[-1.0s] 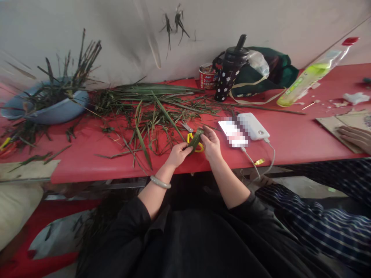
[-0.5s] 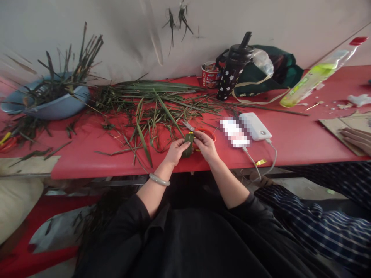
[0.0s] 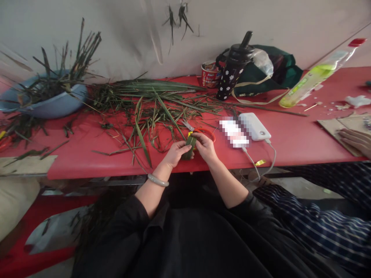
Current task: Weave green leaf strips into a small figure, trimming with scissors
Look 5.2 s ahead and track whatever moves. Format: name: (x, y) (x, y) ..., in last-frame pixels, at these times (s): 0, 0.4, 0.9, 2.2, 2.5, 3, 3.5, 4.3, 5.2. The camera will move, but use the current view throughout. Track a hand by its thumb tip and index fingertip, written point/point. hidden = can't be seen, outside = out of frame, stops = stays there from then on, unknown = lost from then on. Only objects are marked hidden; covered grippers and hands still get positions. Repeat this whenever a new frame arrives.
folded green leaf strip: (189, 147) (192, 145) (191, 143) (196, 127) (189, 127) (178, 133) (191, 135) (187, 144) (193, 131)
left hand: (192, 146)/(191, 147) (191, 147)/(191, 150) (187, 147)/(188, 149) (180, 142)/(180, 138) (188, 142)/(187, 136) (184, 142)/(185, 141) (189, 146)/(188, 143) (181, 140)/(182, 138) (187, 145)/(187, 139)
right hand: (195, 141)/(191, 135) (200, 138)/(196, 134) (204, 135)/(203, 129) (195, 138)/(193, 134) (193, 140)/(191, 138) (195, 137)/(193, 132) (193, 141)/(190, 138) (192, 145)/(186, 144) (192, 141)/(191, 141)

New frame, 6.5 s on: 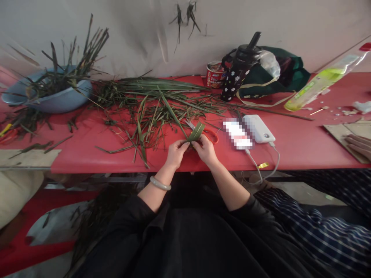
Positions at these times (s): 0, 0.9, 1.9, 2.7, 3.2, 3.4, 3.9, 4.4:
folded green leaf strip: (196, 134) (186, 138) (178, 137) (179, 139) (180, 138) (184, 138) (194, 135) (188, 155)
left hand: (189, 143)/(190, 142) (188, 143)/(188, 139) (188, 143)/(187, 141) (188, 143)/(189, 140) (190, 144)/(191, 140) (192, 147)/(193, 140) (180, 139)/(180, 137) (190, 144)/(189, 142)
right hand: (193, 142)/(192, 138) (191, 143)/(188, 134) (189, 144)/(186, 140) (191, 144)/(188, 140) (192, 143)/(190, 140) (196, 140)/(195, 137) (209, 134)/(206, 134) (192, 146)/(189, 143)

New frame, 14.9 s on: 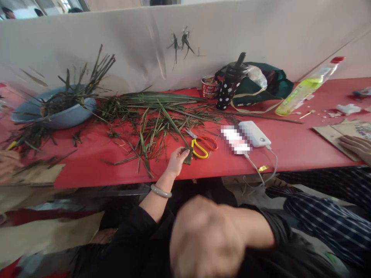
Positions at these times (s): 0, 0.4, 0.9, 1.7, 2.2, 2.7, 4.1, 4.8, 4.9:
folded green leaf strip: (188, 156) (180, 147) (187, 150) (191, 152) (189, 153) stops
left hand: (189, 150)/(188, 151) (176, 144)/(179, 143) (190, 151)/(190, 150) (192, 153)/(192, 149) (191, 150)/(189, 152) stops

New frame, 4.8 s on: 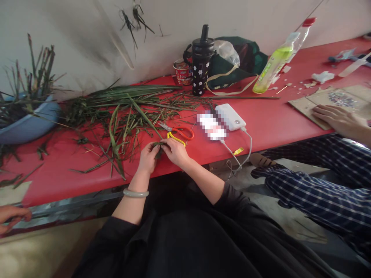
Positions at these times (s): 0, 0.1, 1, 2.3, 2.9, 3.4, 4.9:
right hand: (163, 146)/(160, 143) (163, 146)/(160, 143) (163, 146)/(160, 143) (163, 146)/(160, 143) (163, 146)/(161, 143) (161, 148)/(159, 144) (159, 157)/(157, 146)

